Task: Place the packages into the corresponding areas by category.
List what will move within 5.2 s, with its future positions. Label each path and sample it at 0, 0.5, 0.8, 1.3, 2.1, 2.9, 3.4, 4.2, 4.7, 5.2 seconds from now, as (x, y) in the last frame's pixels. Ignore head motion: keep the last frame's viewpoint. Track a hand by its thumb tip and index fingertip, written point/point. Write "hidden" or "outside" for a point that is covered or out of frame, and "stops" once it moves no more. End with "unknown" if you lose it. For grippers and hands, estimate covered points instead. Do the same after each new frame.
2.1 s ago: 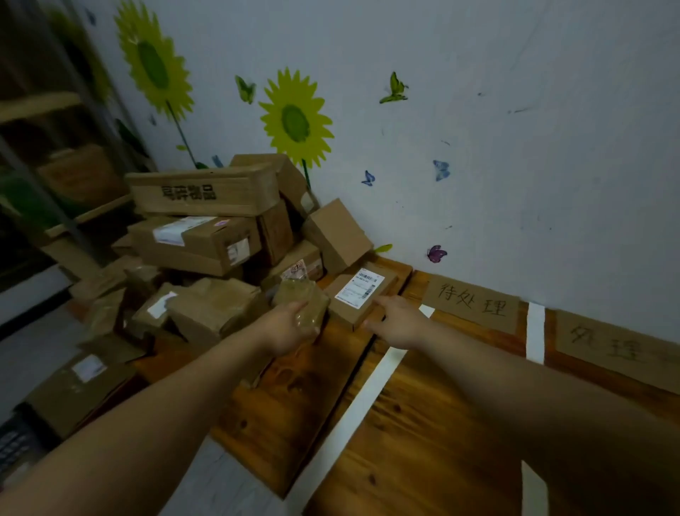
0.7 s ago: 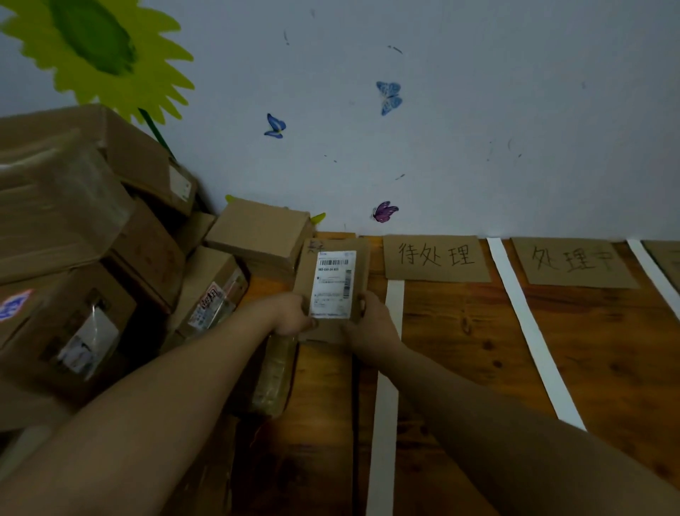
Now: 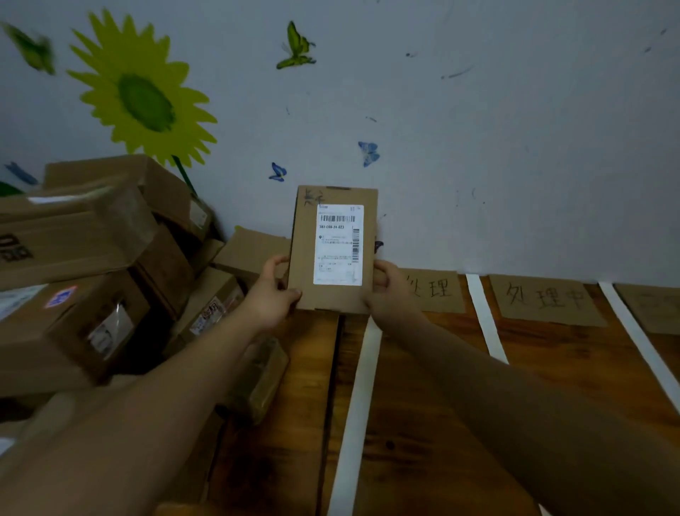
flat cardboard box with white label: (334, 249) (384, 203) (479, 290) outside outside outside outside stops
small tape-wrapped parcel: (255, 378) (255, 378) (255, 378) (255, 378) (255, 378) (255, 378) (255, 378) (255, 378) (248, 373) (260, 359)
left hand: (300, 292)/(289, 253) (322, 294)/(307, 242) (374, 410)/(369, 359) outside outside outside outside outside (233, 429)/(207, 378) (243, 363)/(232, 357)
right hand: (359, 294)/(369, 260) (432, 284)/(457, 224) (549, 432)/(604, 353) outside outside outside outside outside (265, 405)/(272, 369) (249, 391)/(257, 373)

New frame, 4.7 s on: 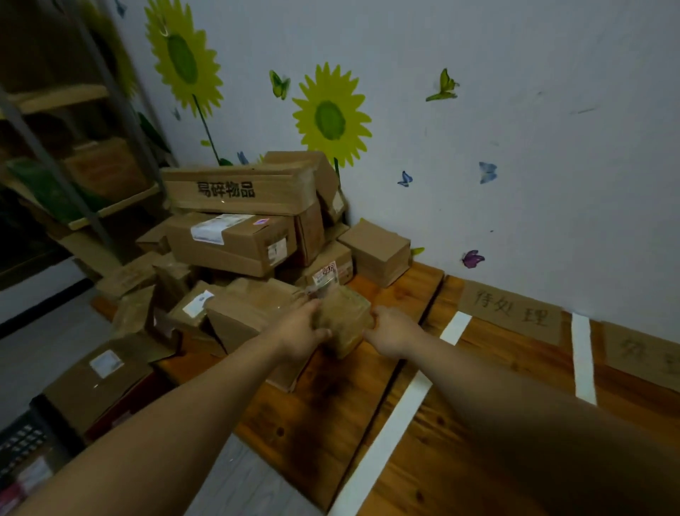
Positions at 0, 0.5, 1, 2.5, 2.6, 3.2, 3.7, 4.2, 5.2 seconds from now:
small tape-wrapped parcel: (343, 317) (352, 322) (366, 334) (556, 313) (647, 372) outside outside outside outside
left hand: (331, 328)/(322, 295) (342, 309)/(334, 305) (362, 315)/(346, 306) (523, 366)/(500, 280) (620, 432)/(586, 336) outside outside outside (337, 365)/(322, 314)
right hand: (353, 327)/(363, 312) (341, 326)/(349, 321) (370, 330)/(384, 316) (589, 389)/(672, 321) outside outside outside outside (396, 373)/(424, 331)

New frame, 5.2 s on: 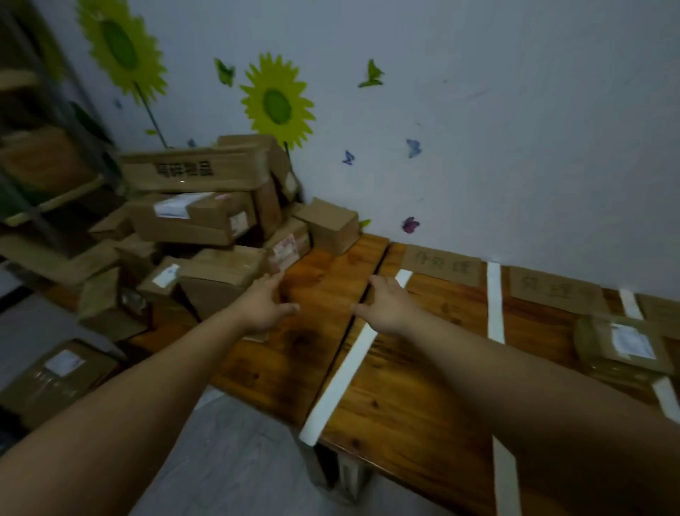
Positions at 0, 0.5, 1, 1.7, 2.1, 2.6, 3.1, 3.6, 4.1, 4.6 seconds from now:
long cardboard box with black characters: (194, 169) (194, 169) (71, 113) (75, 116) (69, 119) (243, 205) outside outside outside outside
left hand: (300, 301)/(285, 266) (187, 226)/(159, 205) (141, 151)/(114, 142) (136, 158)/(132, 150) (144, 168)/(126, 147) (241, 195)/(237, 176) (574, 351)/(560, 306) outside outside outside
right hand: (347, 302)/(368, 273) (247, 246)/(270, 225) (220, 151)/(250, 134) (242, 153)/(264, 128) (275, 178)/(297, 139) (359, 242)/(410, 210) outside unknown

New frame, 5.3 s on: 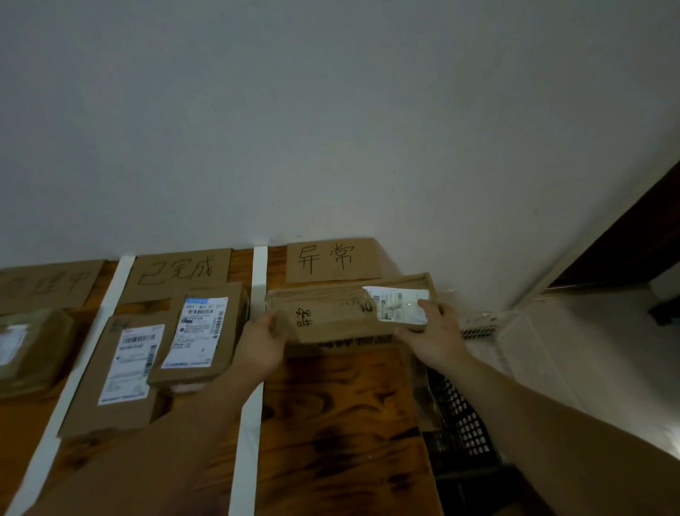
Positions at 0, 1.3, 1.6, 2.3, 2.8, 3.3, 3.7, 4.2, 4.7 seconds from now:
long cardboard box with black characters: (351, 314) hidden hidden hidden hidden hidden hidden (359, 303) (359, 303)
right hand: (392, 326)/(419, 301) outside outside unknown

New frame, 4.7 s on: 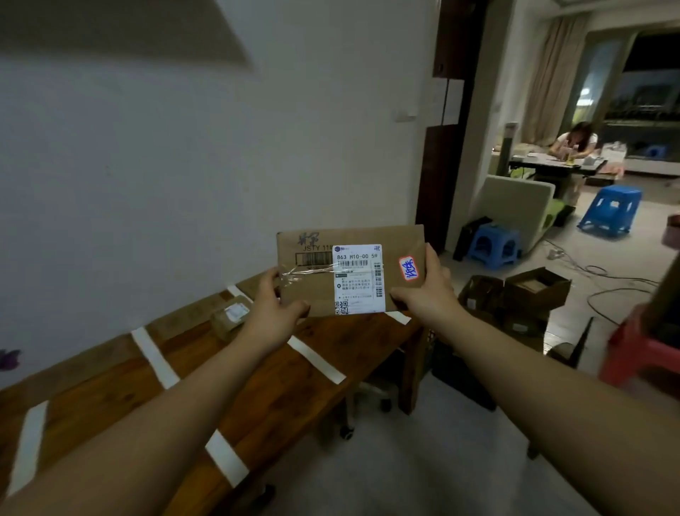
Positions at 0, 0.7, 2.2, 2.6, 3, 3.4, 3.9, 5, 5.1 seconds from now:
cardboard box with red-edged sticker: (351, 271) (403, 241) (381, 263) hidden hidden hidden hidden hidden hidden
left hand: (306, 301)/(282, 265) (382, 250)/(365, 239) (368, 258)/(350, 253) (318, 275)/(286, 273) (171, 386)/(75, 413) outside unknown
right hand: (386, 291)/(422, 239) (425, 239)/(439, 222) (389, 247)/(384, 241) (335, 255)/(320, 245) (230, 316)/(201, 296) outside outside outside outside

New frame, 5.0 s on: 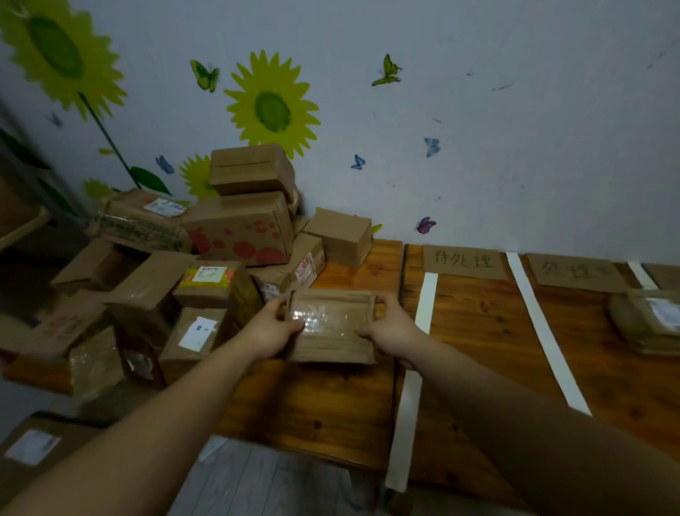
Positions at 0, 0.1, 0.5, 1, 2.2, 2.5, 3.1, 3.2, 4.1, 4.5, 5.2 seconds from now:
creased cardboard carton with shipping label: (330, 326) (339, 341) (344, 360) (321, 274) outside (679, 378) (647, 331) (644, 329) (643, 325) (647, 339) hidden
left hand: (304, 318)/(291, 296) (309, 331)/(299, 319) (313, 368)/(311, 359) (270, 345)/(257, 302) outside (643, 380)/(617, 356) (623, 335)/(602, 321) (616, 335)/(595, 320) (606, 345)/(589, 325) (570, 310)/(536, 284) (191, 351)/(157, 321)
right hand: (354, 327)/(368, 297) (358, 335)/(375, 312) (360, 361)/(372, 342) (323, 348)/(356, 285) outside outside outside outside (667, 356)/(661, 320) (624, 308)/(618, 286) (269, 328)/(281, 296)

